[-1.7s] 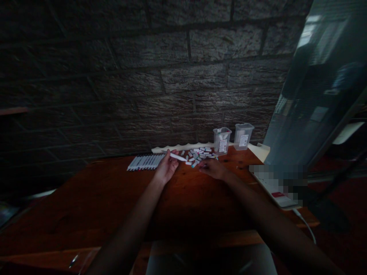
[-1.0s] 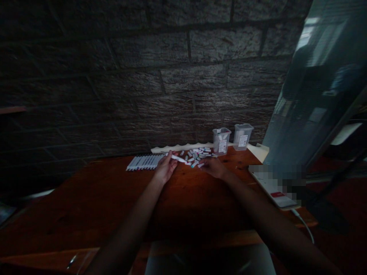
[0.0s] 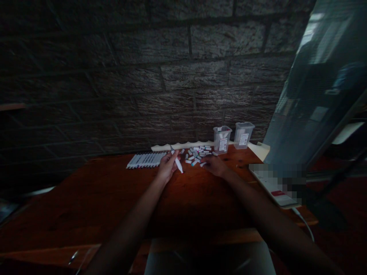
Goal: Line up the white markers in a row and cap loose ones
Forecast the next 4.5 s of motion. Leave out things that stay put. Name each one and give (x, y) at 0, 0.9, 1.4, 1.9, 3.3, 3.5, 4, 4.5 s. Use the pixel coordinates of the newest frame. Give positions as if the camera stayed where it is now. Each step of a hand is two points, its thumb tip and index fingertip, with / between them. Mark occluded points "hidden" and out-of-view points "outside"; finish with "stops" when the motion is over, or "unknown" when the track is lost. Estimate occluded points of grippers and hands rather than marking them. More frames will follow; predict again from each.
white marker: (178, 163) (177, 155) (178, 157) stops
right hand: (205, 166)/(200, 163) (206, 163)/(201, 162) (213, 159)/(212, 156) (221, 156)/(218, 157) (201, 153)/(201, 152) (200, 154)/(201, 153) (197, 148)/(197, 146) (195, 148)/(194, 147)

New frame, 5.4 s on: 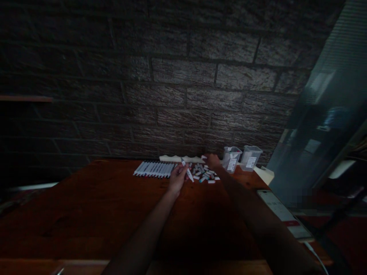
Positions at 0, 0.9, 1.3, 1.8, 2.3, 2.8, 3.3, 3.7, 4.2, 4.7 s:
white marker: (188, 172) (194, 176) (200, 185) (201, 189) (201, 190) (202, 192) (202, 190) (205, 190) (210, 184) (219, 176)
white marker cap with pink end: (204, 157) (221, 174) (220, 168) (219, 171) (222, 167) (219, 168) (214, 173) (214, 173) (217, 169) (225, 163)
left hand: (190, 165)/(189, 168) (198, 169)/(195, 171) (206, 179)/(203, 177) (209, 184)/(205, 181) (210, 184)/(207, 183) (211, 187)/(207, 186) (210, 186)/(207, 185) (211, 186)/(207, 184) (211, 183)/(210, 185) (206, 175)/(205, 180)
right hand: (205, 160)/(204, 158) (221, 177)/(219, 174) (219, 171)/(218, 165) (216, 174)/(214, 170) (221, 170)/(220, 165) (220, 170)/(219, 166) (218, 173)/(213, 170) (214, 180)/(212, 178) (216, 176)/(213, 177) (222, 168)/(221, 158)

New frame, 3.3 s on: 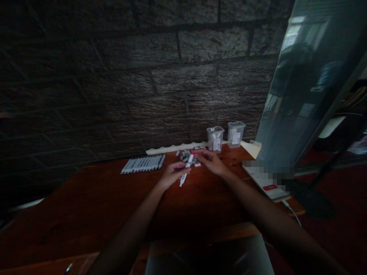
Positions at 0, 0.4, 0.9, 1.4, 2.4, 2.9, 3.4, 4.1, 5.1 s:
white marker: (185, 175) (185, 175) (190, 168) (198, 159) (215, 158) (216, 156) (201, 140) (209, 157) (202, 155)
white marker cap with pink end: (191, 157) (191, 157) (195, 152) (203, 145) (220, 145) (217, 145) (210, 151) hidden hidden
white marker cap with pink end: hidden hidden hidden hidden (188, 165) (188, 165) (188, 165) (188, 165) (183, 159)
left hand: (190, 170)/(190, 169) (191, 170)/(190, 168) (190, 167)/(192, 168) (185, 160)/(187, 165) (184, 159)/(186, 164) (184, 160)/(185, 164) (184, 160)/(186, 165) (184, 161)/(186, 166) (186, 162)/(185, 165)
right hand: (195, 156)/(191, 154) (191, 164)/(190, 162) (193, 160)/(192, 161) (199, 151)/(200, 140) (223, 136)/(217, 148) (221, 135)/(216, 150) (207, 146)/(206, 142) (204, 163)/(206, 159) (196, 162)/(197, 161)

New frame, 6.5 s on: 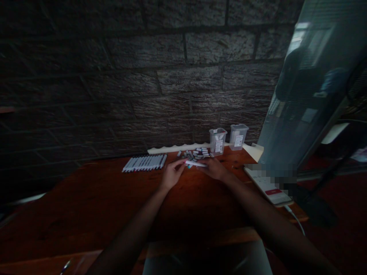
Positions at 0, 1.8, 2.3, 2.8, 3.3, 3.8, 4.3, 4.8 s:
white marker: (196, 164) (214, 157) (215, 160) (206, 155) (227, 139) (217, 140) stops
white marker cap with pink end: (187, 162) (216, 147) (216, 150) (198, 164) hidden hidden hidden hidden
left hand: (185, 164)/(188, 159) (183, 163)/(184, 157) (184, 163)/(185, 158) (184, 163)/(185, 158) (184, 164)/(186, 158) (184, 164)/(186, 159) (177, 164)/(175, 158) (172, 165)/(167, 160)
right hand: (198, 168)/(194, 165) (219, 140)/(211, 151) (217, 141)/(214, 154) (213, 142)/(210, 146) (231, 135)/(231, 129) (221, 141)/(219, 139) (199, 168)/(196, 166) (202, 167)/(198, 165)

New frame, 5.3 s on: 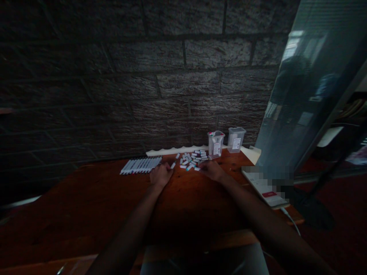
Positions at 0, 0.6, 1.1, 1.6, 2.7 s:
white marker: (171, 167) (176, 163) (181, 164) (182, 167) (182, 169)
white marker cap: (197, 169) (199, 163) (204, 163) stops
left hand: (172, 169)/(171, 170) (176, 161)/(178, 162) (181, 165)/(182, 161) (182, 165)/(183, 162) (183, 166)/(183, 164)
right hand: (201, 171)/(198, 171) (201, 166)/(199, 164) (200, 166)/(199, 163) (199, 166)/(197, 164) (198, 163)/(197, 161)

